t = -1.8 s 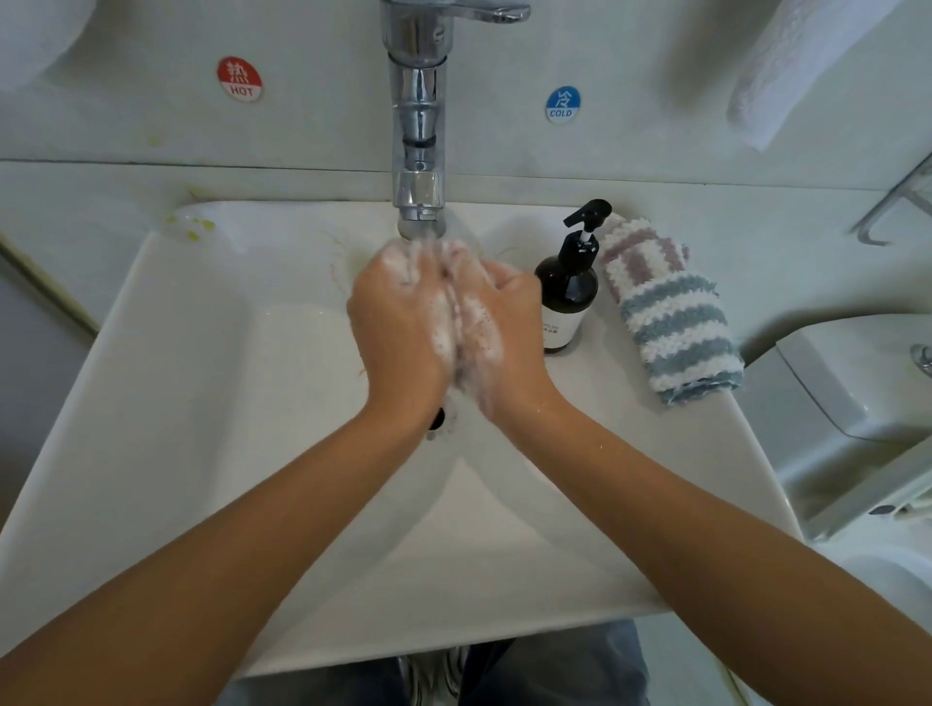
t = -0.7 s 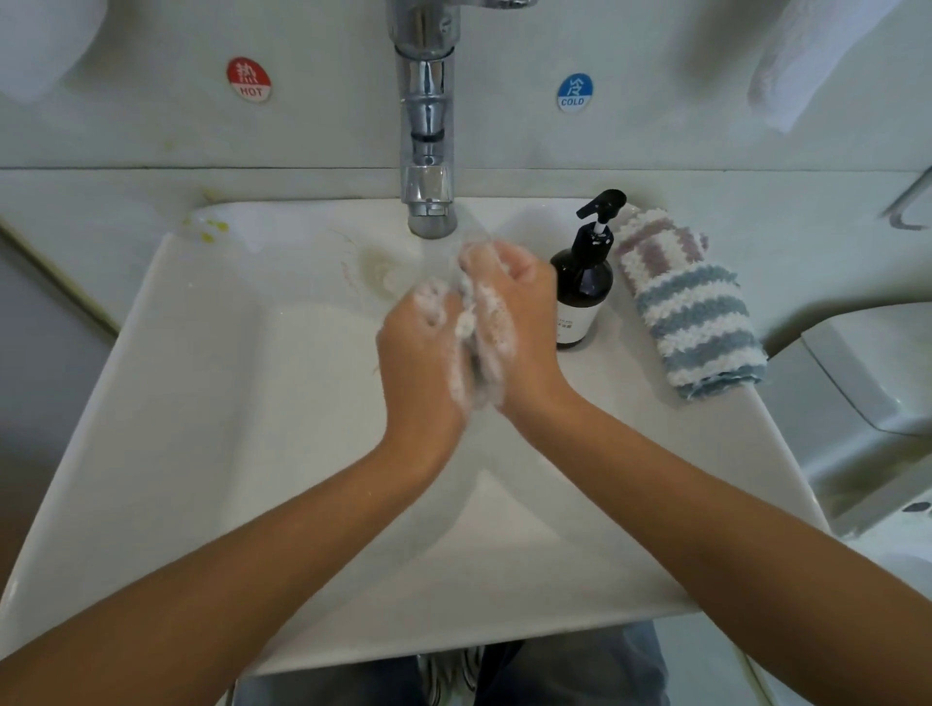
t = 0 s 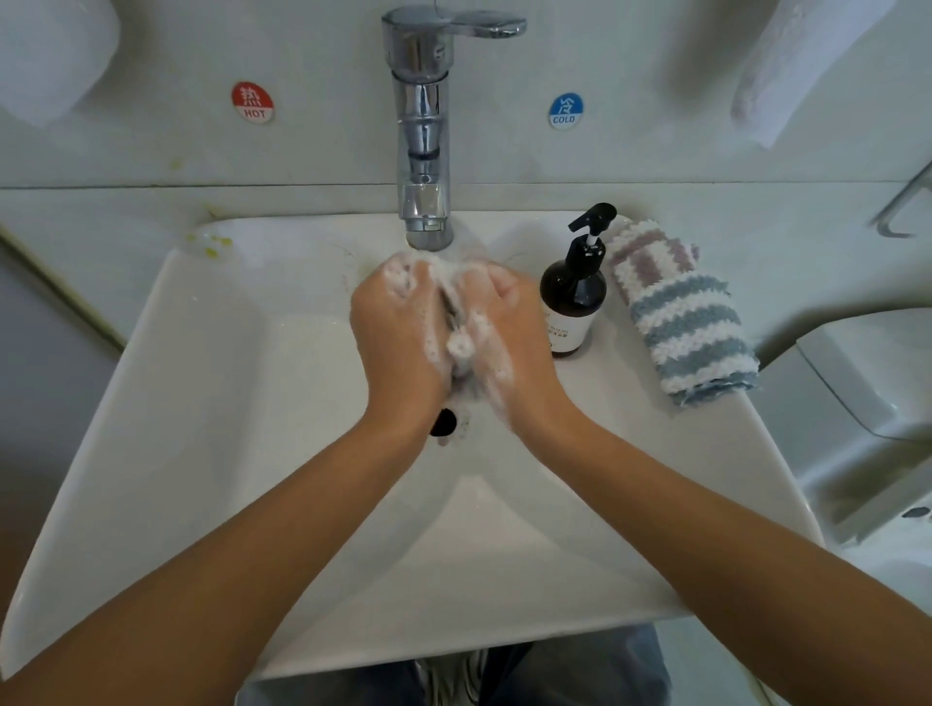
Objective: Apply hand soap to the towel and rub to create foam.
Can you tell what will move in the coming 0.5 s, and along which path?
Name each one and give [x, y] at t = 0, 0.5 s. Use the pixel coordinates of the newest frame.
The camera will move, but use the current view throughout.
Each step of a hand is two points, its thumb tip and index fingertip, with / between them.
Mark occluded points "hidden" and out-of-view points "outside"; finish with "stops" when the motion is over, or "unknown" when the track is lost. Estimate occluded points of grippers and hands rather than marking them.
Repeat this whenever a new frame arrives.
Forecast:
small blue and white striped towel: [456, 328] [432, 320]
left hand: [419, 265]/[427, 302] [398, 252]/[414, 296]

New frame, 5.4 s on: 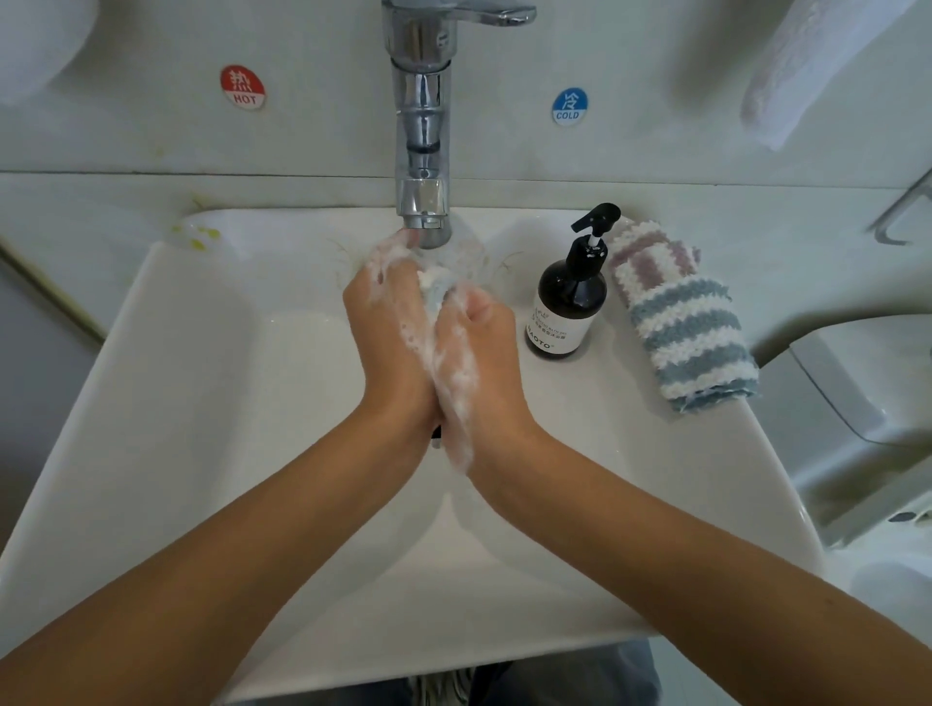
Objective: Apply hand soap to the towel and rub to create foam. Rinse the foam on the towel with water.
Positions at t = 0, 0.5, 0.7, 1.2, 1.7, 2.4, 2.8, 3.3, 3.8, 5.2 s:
small blue and white striped towel: [435, 294] [448, 287] [453, 285] [466, 278] [467, 311] [460, 319] [475, 335] [436, 344] [442, 341] [452, 306]
chrome faucet lever handle: [476, 13] [476, 13] [476, 13] [476, 13] [476, 13] outside outside stops

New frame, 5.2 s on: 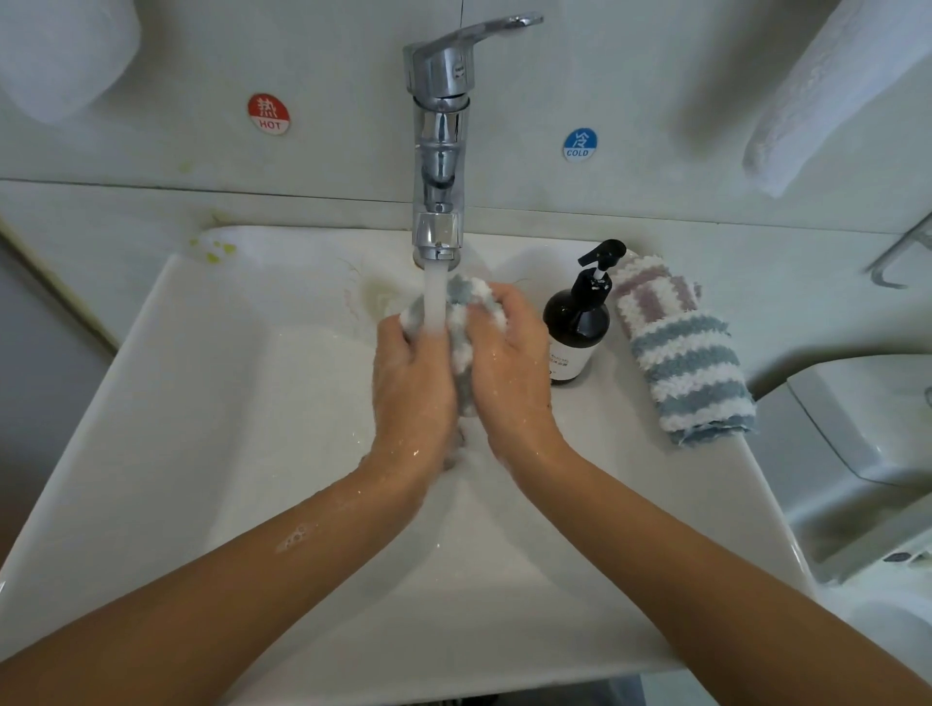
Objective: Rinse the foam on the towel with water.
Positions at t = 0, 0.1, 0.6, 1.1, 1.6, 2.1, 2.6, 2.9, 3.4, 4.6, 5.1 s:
small blue and white striped towel: [460, 332] [454, 332] [450, 341] [442, 361] [459, 338] [413, 323] [448, 323] [473, 326] [466, 333] [449, 344] [434, 339]
left hand: [432, 292]/[441, 306] [430, 287]/[442, 305] [409, 290]/[413, 305] [407, 282]/[413, 301] [423, 286]/[445, 310] [380, 260]/[412, 296] [395, 296]/[414, 283] [460, 329]/[459, 292] [448, 298]/[450, 328] [426, 295]/[434, 307] [409, 286]/[421, 326]
right hand: [470, 301]/[452, 293] [451, 295]/[444, 302] [449, 304]/[435, 301] [425, 314]/[433, 325] [454, 311]/[458, 298] [394, 301]/[401, 312] [455, 330]/[440, 305] [433, 310]/[435, 314] [470, 312]/[471, 268] [434, 307]/[429, 287] [435, 297]/[433, 300]

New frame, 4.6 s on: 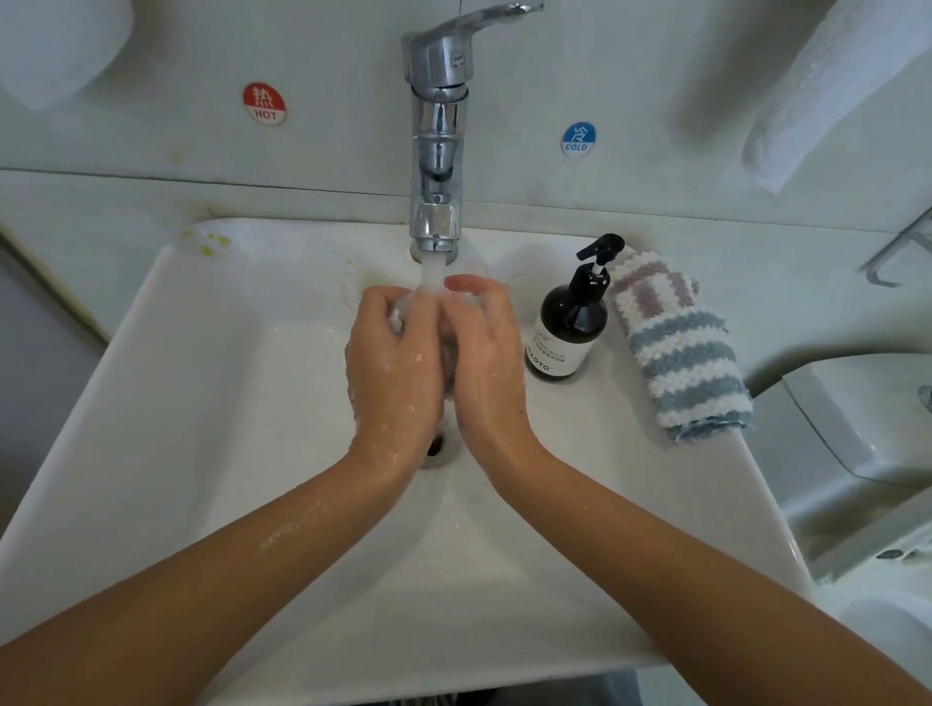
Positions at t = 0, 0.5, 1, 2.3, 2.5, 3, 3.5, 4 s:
small blue and white striped towel: [446, 338] [431, 332] [447, 318] [438, 338] [439, 341] [429, 327] [443, 331] hidden
left hand: [423, 288]/[431, 300] [406, 278]/[418, 319] [422, 268]/[430, 296] [416, 287]/[423, 341] [408, 279]/[420, 337] [379, 274]/[394, 275] [407, 278]/[411, 301] [402, 297]/[434, 346]
right hand: [432, 300]/[426, 280] [433, 290]/[430, 293] [447, 286]/[447, 262] [435, 302]/[428, 338] [443, 304]/[432, 322] [426, 285]/[429, 296] [428, 320]/[425, 287] [423, 304]/[401, 331]

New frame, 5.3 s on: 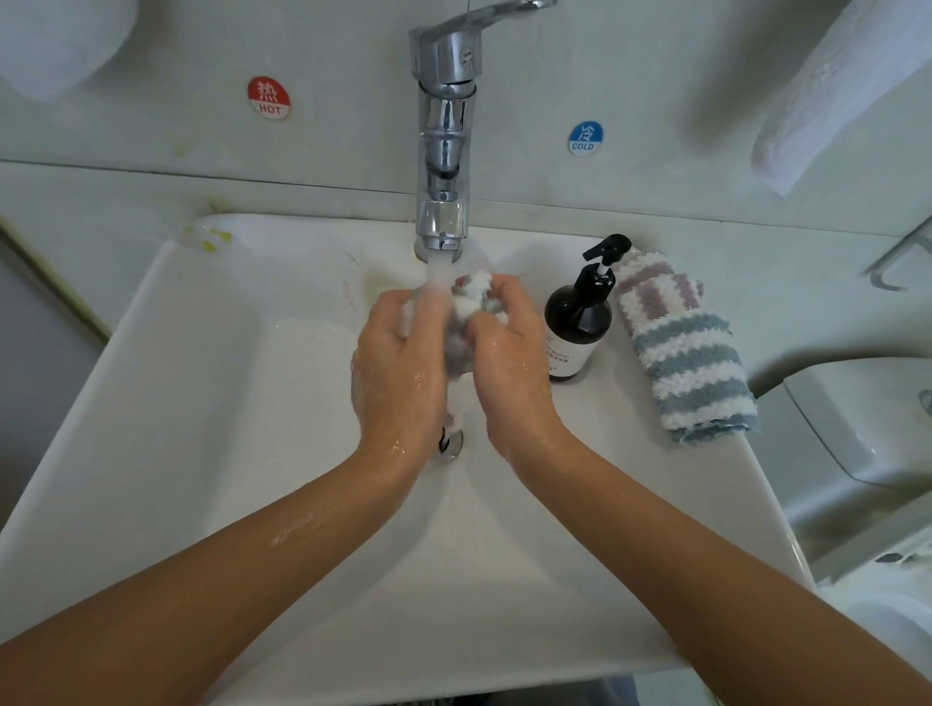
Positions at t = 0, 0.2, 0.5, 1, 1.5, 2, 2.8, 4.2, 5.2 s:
small blue and white striped towel: [457, 323] [458, 341] [441, 348] [453, 335] [447, 348] [474, 311] [453, 339] [451, 363] [456, 332]
left hand: [431, 273]/[448, 298] [423, 277]/[433, 309] [411, 287]/[420, 336] [440, 267]/[444, 302] [410, 283]/[428, 301] [410, 278]/[432, 321] [440, 286]/[450, 304] [423, 300]/[442, 333] [440, 286]/[415, 283]
right hand: [468, 321]/[449, 285] [438, 298]/[422, 290] [435, 283]/[414, 305] [459, 284]/[457, 302] [440, 294]/[424, 305] [446, 286]/[433, 313] [461, 280]/[444, 298] [441, 291]/[434, 329] [471, 286]/[467, 295]

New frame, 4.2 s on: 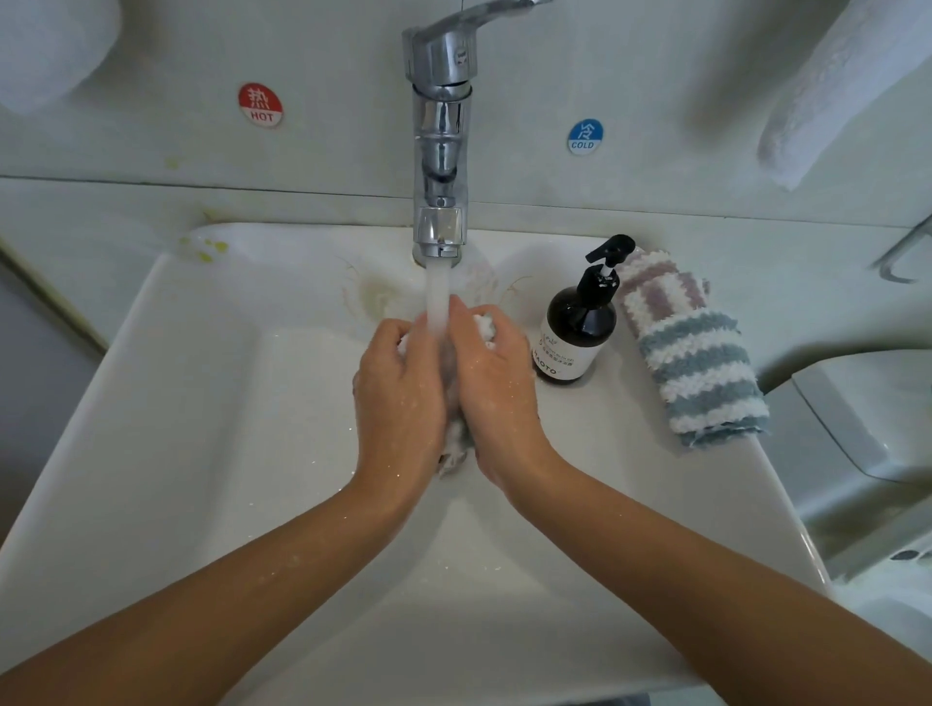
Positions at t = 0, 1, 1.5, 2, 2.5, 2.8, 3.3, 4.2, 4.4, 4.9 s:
small blue and white striped towel: [453, 371] [457, 340] [430, 321] [444, 354] [455, 325] [434, 364] [468, 345] [436, 361] [449, 358] [450, 363]
left hand: [423, 307]/[442, 341] [439, 293]/[414, 290] [402, 293]/[412, 316] [416, 294]/[427, 321] [420, 302]/[424, 306] [402, 289]/[424, 344] [443, 295]/[440, 318] [408, 288]/[427, 334] [432, 292]/[436, 313] [427, 296]/[452, 364]
right hand: [441, 297]/[435, 337] [472, 292]/[467, 301] [410, 324]/[430, 259] [448, 288]/[442, 296] [445, 326]/[446, 285] [415, 292]/[412, 329] [499, 276]/[487, 292] [418, 289]/[426, 317] [448, 282]/[428, 310] [450, 286]/[422, 344]

